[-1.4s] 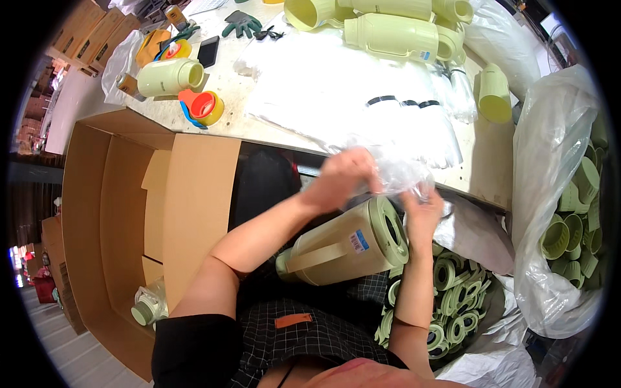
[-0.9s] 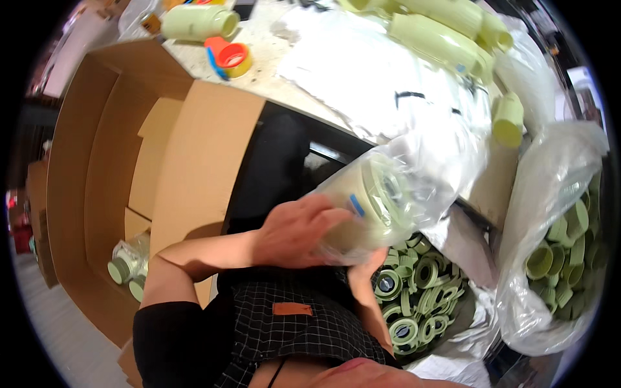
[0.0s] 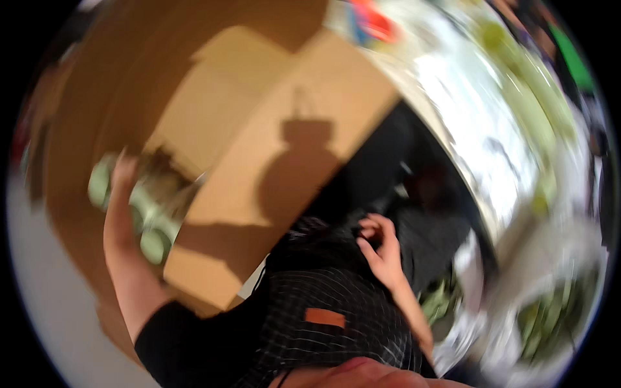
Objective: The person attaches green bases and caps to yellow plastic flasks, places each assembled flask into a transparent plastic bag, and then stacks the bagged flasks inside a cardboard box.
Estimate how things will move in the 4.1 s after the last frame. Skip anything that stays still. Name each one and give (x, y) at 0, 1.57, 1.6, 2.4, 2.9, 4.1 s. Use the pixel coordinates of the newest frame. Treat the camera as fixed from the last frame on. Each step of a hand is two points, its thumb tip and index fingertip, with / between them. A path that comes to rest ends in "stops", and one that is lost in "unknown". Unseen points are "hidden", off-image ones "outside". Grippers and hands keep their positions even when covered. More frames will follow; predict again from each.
yellow flask with green cap and base: (121, 184) hidden hidden hidden hidden (105, 198)
transparent plastic bag: (146, 182) hidden hidden hidden hidden (119, 187)
yellow plastic flask: (526, 114) (353, 133) (354, 133) (393, 155) (401, 219) (407, 237)
green cup-shaped cap: hidden (414, 259) (415, 259) (449, 245) (442, 262) hidden
green ring base: hidden hidden hidden hidden (409, 255) (470, 251)
left hand: (122, 168)/(123, 159) (432, 129)/(426, 123) (427, 124)/(418, 116) (469, 178)/(461, 154) (467, 238)/(472, 209) (416, 251)/(429, 228)
right hand: (357, 239)/(365, 214) (423, 261)/(417, 262) (423, 260)/(417, 262) (457, 252)/(458, 234) (405, 259)/(409, 249) (465, 269)/(469, 246)

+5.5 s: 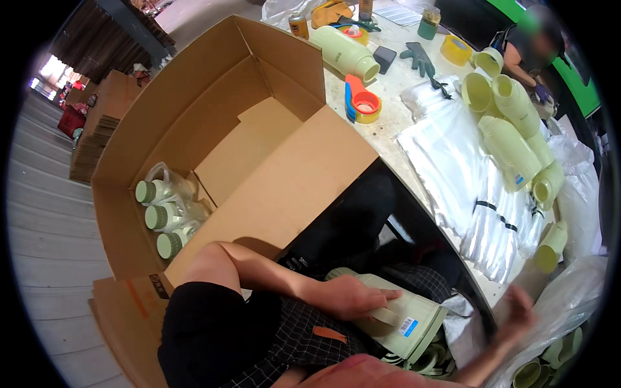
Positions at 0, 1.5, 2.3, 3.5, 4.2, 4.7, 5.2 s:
yellow plastic flask: (393, 315) (389, 293) (382, 280) (393, 264) (394, 245) (195, 192) (206, 218)
green cup-shaped cap: (340, 279) hidden (330, 277) (346, 293) (341, 293) (170, 200) (196, 225)
green ring base: (429, 335) (445, 301) (441, 280) (439, 240) (437, 211) hidden hidden
transparent plastic bag: hidden hidden (466, 165) (451, 233) (397, 231) (213, 188) (201, 212)
left hand: (368, 317)/(378, 304) (387, 274)/(393, 275) (476, 144)/(477, 146) (419, 211)/(410, 218) (342, 261)/(342, 227) (186, 182)/(190, 181) (216, 198)/(216, 195)
right hand: (511, 298)/(488, 287) (457, 305)/(458, 285) (454, 255)/(483, 244) (464, 260)/(453, 257) (352, 306)/(354, 303) (346, 296)/(346, 297) (405, 303)/(408, 299)

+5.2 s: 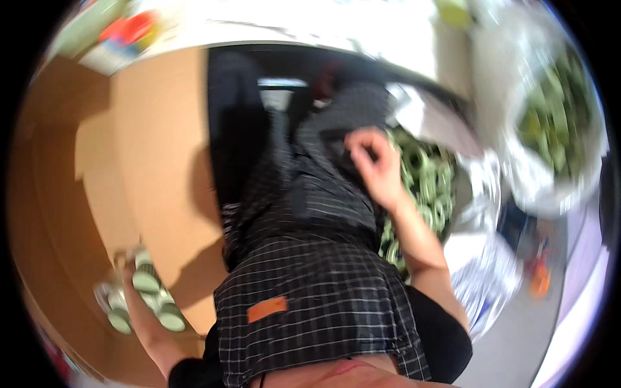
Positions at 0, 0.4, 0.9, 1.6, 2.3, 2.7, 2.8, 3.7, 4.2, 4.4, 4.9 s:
yellow plastic flask: (145, 267) (129, 259) stops
green cup-shaped cap: (146, 281) (129, 264) stops
transparent plastic bag: (142, 257) hidden hidden hidden hidden hidden hidden (133, 245) stops
yellow plastic flask: (390, 164) (390, 164) (387, 162) (378, 172) (376, 167) (375, 168) (375, 169) (375, 166) (396, 165) (420, 174) (368, 149)
large open cardboard box: (112, 194) (112, 194) (106, 218) (111, 221) (109, 198) (113, 201) (109, 205) (116, 209) (114, 204) (100, 208) (107, 183)
left hand: (136, 233)/(133, 231) (80, 217)/(67, 212) (182, 218)/(156, 186) (142, 241)/(121, 197) (145, 241)/(127, 199) (154, 244)/(135, 200) (147, 246)/(128, 201) (180, 232)/(163, 199) (192, 198)/(174, 180) (166, 166)/(158, 163) (323, 124)/(327, 111)
right hand: (363, 153)/(363, 148) (394, 174)/(412, 161) (380, 158)/(392, 156) (366, 153)/(381, 148) (364, 152)/(377, 144) (361, 152)/(376, 144) (362, 152)/(377, 146) (360, 149)/(374, 142) (398, 163)/(412, 145) (434, 181)/(451, 167) (455, 193)/(484, 161)

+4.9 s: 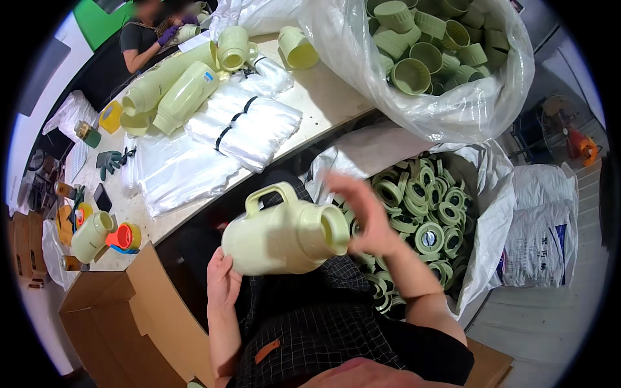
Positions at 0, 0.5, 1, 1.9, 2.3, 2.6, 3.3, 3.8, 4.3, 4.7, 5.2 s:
yellow plastic flask: (281, 238) (251, 224) (240, 234) (257, 236) (270, 234) (273, 257) (281, 255) (275, 248) stops
green cup-shaped cap: hidden (382, 137) (314, 210) (266, 293) (269, 293) (262, 302) (260, 293) (254, 292) stops
green ring base: hidden hidden hidden (364, 234) (368, 194) (290, 215) (300, 211) (296, 212) (301, 219) stops
transparent plastic bag: hidden hidden hidden hidden hidden hidden hidden (192, 174) (189, 178) (203, 167) (237, 170)
left hand: (228, 253)/(235, 238) (203, 250)/(209, 238) (193, 264)/(198, 251) (257, 255)/(229, 220) (248, 258)/(236, 237) (243, 269)/(245, 252) (282, 285)/(271, 263) (193, 163)/(192, 164) (189, 159)/(194, 165) (226, 161)/(235, 167) (227, 184)/(235, 192)
right hand: (338, 223)/(345, 165) (402, 132)/(398, 120) (320, 196)/(300, 184) (372, 234)/(381, 231) (368, 183)/(367, 177) (296, 248)/(279, 219) (286, 233)/(284, 203) (286, 210)/(272, 192) (256, 182)/(248, 195) (255, 178)/(256, 178) (290, 166)/(293, 163)

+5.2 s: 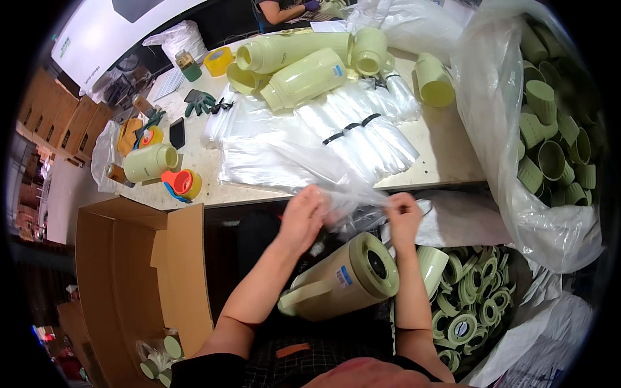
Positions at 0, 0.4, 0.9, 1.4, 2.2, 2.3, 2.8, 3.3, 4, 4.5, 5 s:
yellow plastic flask: (335, 281) (334, 281) (198, 275) (201, 362) hidden hidden hidden (178, 352) stops
green cup-shaped cap: (287, 304) (289, 306) (249, 344) hidden hidden hidden hidden (175, 356) stops
green ring base: (375, 265) (368, 250) (147, 221) hidden hidden hidden hidden hidden hidden hidden hidden
transparent plastic bag: (335, 184) (358, 218) (191, 262) hidden hidden hidden hidden hidden hidden hidden hidden
yellow plastic flask: (306, 79) (306, 79) (306, 79) (306, 79) (249, 159) (282, 253) (277, 265) (313, 254) (272, 243) (336, 266) (330, 276)
green cup-shaped cap: hidden hidden hidden hidden hidden hidden (537, 93) (393, 245) (339, 272) (305, 311) (291, 318)
green ring base: hidden hidden hidden hidden hidden hidden hidden hidden hidden (455, 266) (438, 262)
left hand: (320, 196)/(325, 208) (328, 255)/(327, 230) (180, 320)/(163, 305) (183, 328)/(178, 325) (165, 249)/(152, 230) (234, 249)/(231, 228) (231, 260)/(236, 256) (251, 251)/(266, 242) (212, 232)/(221, 218) (317, 285)/(316, 238) (298, 282)/(300, 262)
right hand: (385, 204)/(390, 203) (397, 256)/(391, 254) (264, 341)/(240, 305) (286, 274)/(276, 253) (280, 159)/(281, 160) (297, 261)/(302, 250) (528, 106)/(544, 84) (388, 274)/(416, 222) (336, 294)/(357, 257) (447, 271)/(463, 262) (454, 268)/(456, 261)

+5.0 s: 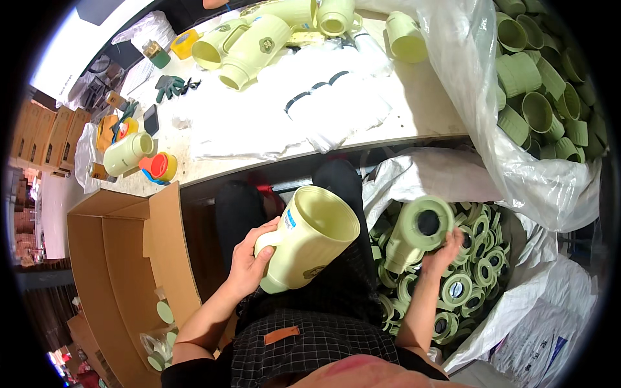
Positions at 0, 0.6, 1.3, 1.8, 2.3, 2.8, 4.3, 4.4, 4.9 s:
yellow plastic flask: (309, 238) (287, 255) (265, 257) (279, 261) (263, 243) (290, 224) (273, 237) (235, 237) (113, 256)
green cup-shaped cap: (272, 284) (267, 274) (262, 262) (255, 272) (245, 260) (256, 262) hidden hidden (143, 296)
green ring base: (427, 222) (372, 195) (330, 219) (349, 237) (338, 238) (343, 222) (323, 199) (279, 180) hidden
transparent plastic bag: hidden hidden hidden hidden hidden (259, 122) (303, 205) (267, 205) (111, 251)
left hand: (275, 246)/(277, 225) (276, 262)/(280, 240) (287, 271)/(284, 245) (292, 285)/(290, 259) (283, 287)/(284, 262) (261, 108)/(260, 113) (272, 280)/(254, 252) (265, 282)/(248, 262) (104, 285)/(103, 279)
right hand: (444, 229)/(446, 222) (367, 222)/(370, 197) (333, 243)/(332, 213) (318, 174)/(311, 208) (329, 181)/(323, 204) (310, 180)/(307, 194) (312, 271)/(307, 255) (296, 281)/(289, 263) (203, 315)/(174, 303)

